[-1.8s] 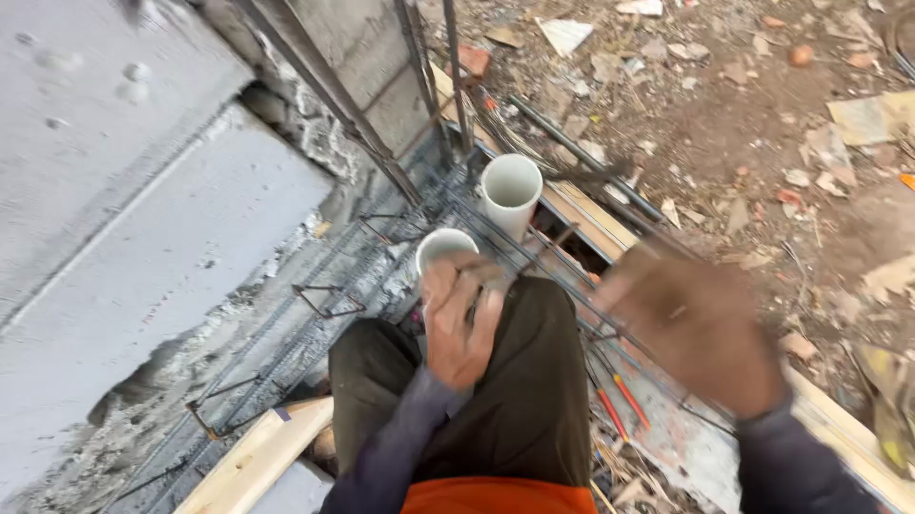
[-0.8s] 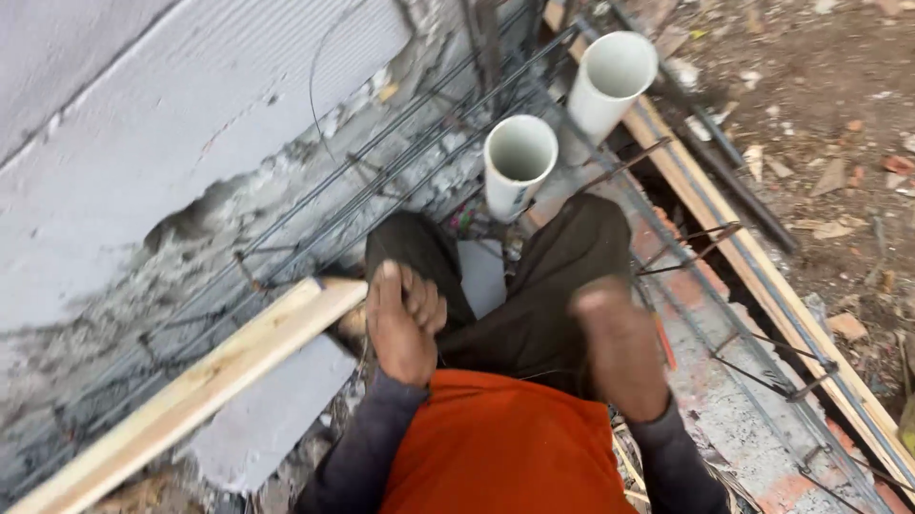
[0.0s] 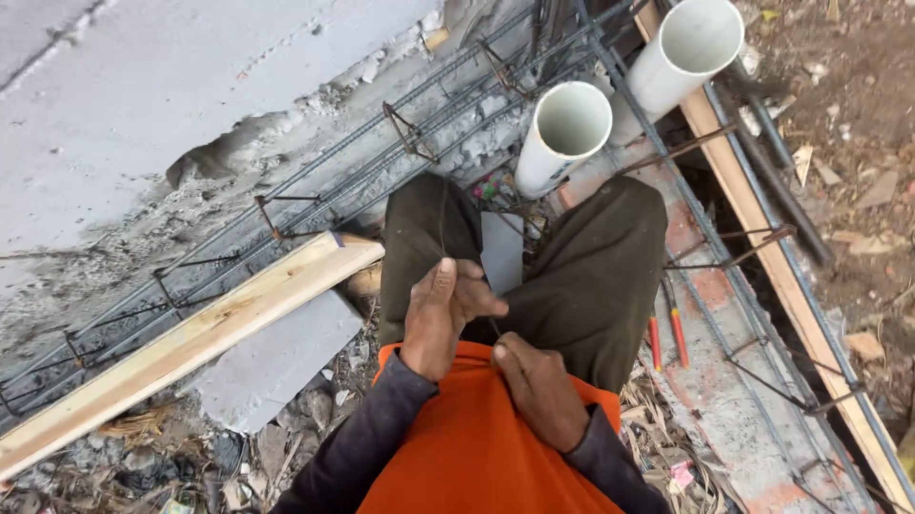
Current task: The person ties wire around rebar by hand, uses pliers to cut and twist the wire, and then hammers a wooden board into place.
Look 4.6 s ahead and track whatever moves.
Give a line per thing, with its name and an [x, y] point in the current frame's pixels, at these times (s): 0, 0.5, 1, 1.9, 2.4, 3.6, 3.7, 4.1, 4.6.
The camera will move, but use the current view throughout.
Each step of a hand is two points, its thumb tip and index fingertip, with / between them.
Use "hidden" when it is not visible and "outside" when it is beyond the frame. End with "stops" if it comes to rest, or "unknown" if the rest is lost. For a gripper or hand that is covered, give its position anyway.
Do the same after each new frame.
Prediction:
thin tie wire: [479, 311] [434, 302] [381, 290] [438, 244] [436, 262] [500, 236] [505, 238] [522, 209] [517, 190]
left hand: [444, 262]/[473, 274] [368, 299]/[377, 337] [306, 226]/[339, 204] [359, 256]/[388, 282] [420, 240]/[412, 210] [508, 253]/[503, 258] [517, 252]/[510, 253] [508, 226]/[490, 156] [509, 197]/[501, 183]
right hand: [499, 350]/[503, 362] [402, 196]/[370, 155] [349, 220]/[356, 226] [478, 134]/[474, 141] [441, 174]/[437, 195] [554, 113]/[504, 132] [563, 128]/[511, 145] [555, 152]/[542, 210] [535, 177]/[514, 206]

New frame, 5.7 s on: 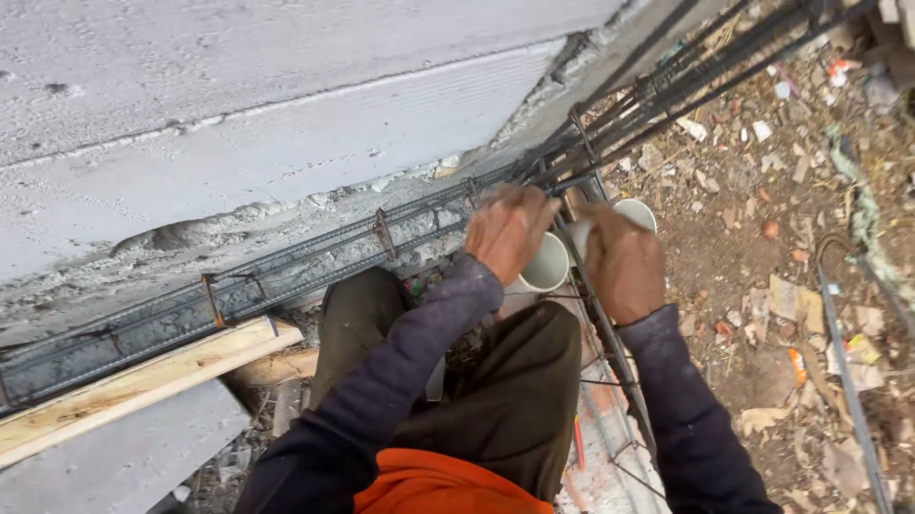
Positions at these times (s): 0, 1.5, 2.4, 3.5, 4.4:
left hand: [541, 205]/[527, 205] [516, 193]/[523, 159] [524, 188]/[533, 171] [527, 188]/[527, 166] [531, 193]/[514, 145]
right hand: [597, 220]/[587, 206] [571, 206]/[571, 206] [544, 186]/[545, 180] [543, 183]/[543, 175] [548, 176]/[553, 162]

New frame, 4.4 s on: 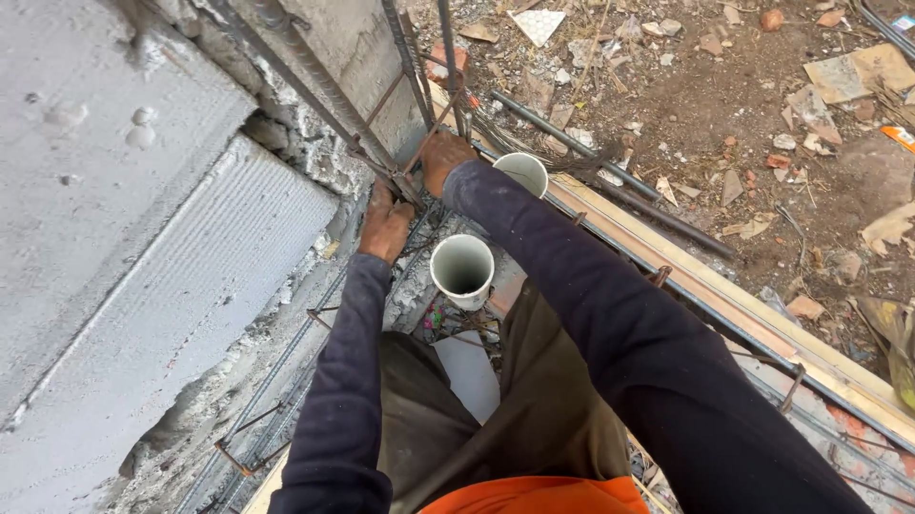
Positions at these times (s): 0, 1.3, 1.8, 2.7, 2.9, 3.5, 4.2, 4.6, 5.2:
pliers with red and yellow handles: [616, 389] [616, 389] [616, 389] [616, 389] [616, 389] [616, 389] [616, 389] [623, 393] [435, 239]
left hand: [411, 209]/[374, 174] [414, 209]/[373, 176] [414, 209]/[374, 177] [400, 203]/[387, 174] [399, 204]/[387, 171] [395, 209]/[382, 171] [403, 210]/[382, 185] [412, 208]/[385, 172] [419, 202]/[398, 162]
right hand: [431, 170]/[429, 152] [427, 176]/[427, 157] [423, 178]/[415, 152] [449, 170]/[451, 166] [438, 168]/[432, 162] [425, 151]/[420, 149] [632, 383]/[644, 357] [630, 395]/[637, 384] [521, 222]/[532, 215]

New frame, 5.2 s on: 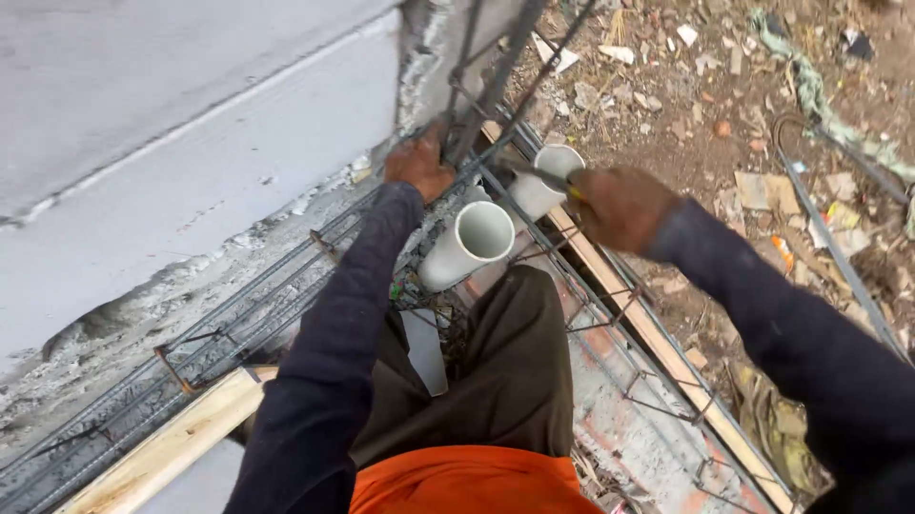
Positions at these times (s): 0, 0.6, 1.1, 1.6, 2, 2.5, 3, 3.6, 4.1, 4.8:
pliers with red and yellow handles: [558, 183] [515, 122] [509, 129] [496, 141] [504, 148] [507, 128] [503, 133] [496, 143] [484, 136] [494, 122]
left hand: [447, 173]/[438, 129] [442, 172]/[442, 125] [443, 173]/[445, 121] [445, 169]/[447, 118] [448, 168]/[449, 115] [451, 169]/[454, 117] [454, 168]/[452, 116] [446, 171]/[445, 106] stops
right hand: [580, 209]/[588, 208] [553, 131]/[562, 125] [546, 144]/[550, 146] [524, 148]/[538, 145] [516, 160]/[536, 144] [542, 132]/[555, 111] [534, 154]/[564, 126] [524, 163]/[556, 141] [512, 135]/[538, 132] [531, 126]/[551, 106]

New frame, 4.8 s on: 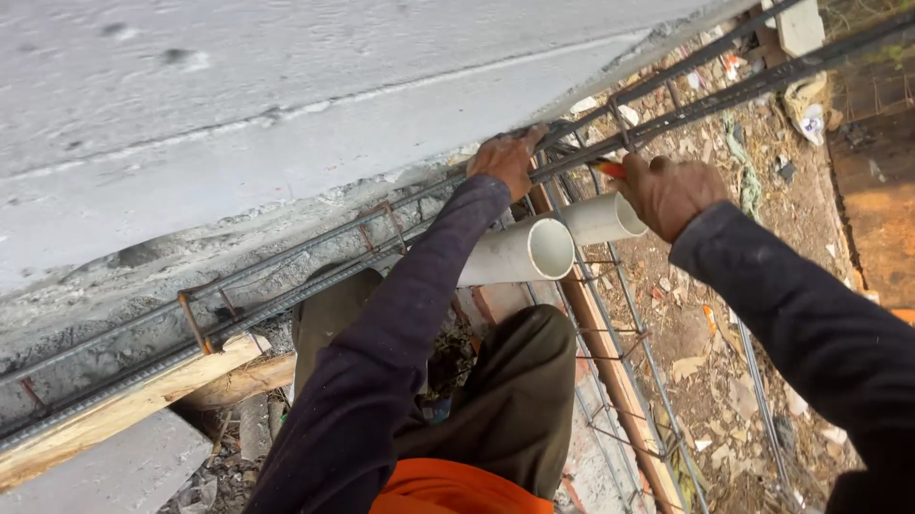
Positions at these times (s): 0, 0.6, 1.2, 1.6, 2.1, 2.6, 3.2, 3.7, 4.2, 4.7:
pliers with red and yellow handles: [603, 166] [603, 175] [609, 169] [606, 162] [607, 175] [595, 164] [601, 179] [597, 190] [580, 197] [587, 202]
left hand: [517, 180]/[541, 123] [513, 173]/[542, 114] [508, 166]/[544, 105] [500, 176]/[531, 130] [382, 247]/[388, 219] [379, 244]/[389, 218] [382, 238]/[390, 207] [380, 235]/[386, 206] [378, 232]/[383, 201] [379, 233]/[382, 200]
right hand: [621, 180]/[640, 169] [615, 190]/[636, 168] [626, 166]/[623, 190] [613, 183]/[633, 149] [631, 170]/[621, 188] [609, 194]/[631, 170] [602, 211]/[619, 165] [591, 211]/[611, 197] [587, 208]/[593, 197] [585, 230]/[607, 193]

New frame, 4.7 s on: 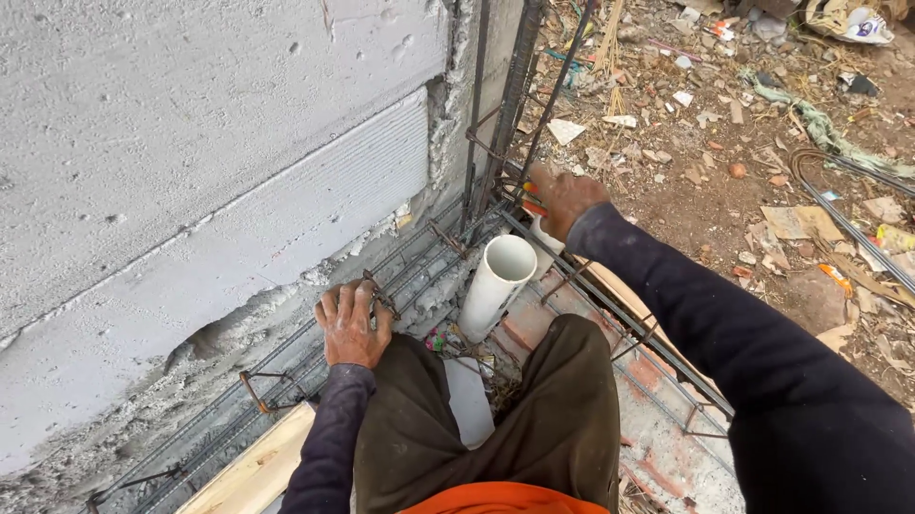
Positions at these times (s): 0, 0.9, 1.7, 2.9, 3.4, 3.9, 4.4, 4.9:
pliers with red and yellow handles: [530, 198] [516, 221] [520, 204] [530, 201] [522, 210] [518, 202] [506, 220] [509, 223]
thin tie wire: hidden hidden [491, 299] [494, 308] [506, 287] hidden hidden hidden
left hand: [380, 308]/[370, 284] [385, 310]/[378, 293] [467, 313]/[472, 305] [466, 312]/[474, 305] [480, 301]/[489, 295] [526, 230]/[516, 214] [518, 249]/[522, 225] [516, 250]/[520, 232]
right hand: [544, 220]/[542, 182] [525, 230]/[527, 235] [529, 229]/[539, 194] [550, 217]/[543, 186] [525, 223]/[535, 228] [524, 216]/[527, 225] [513, 246]/[528, 242] [513, 245]/[528, 239]

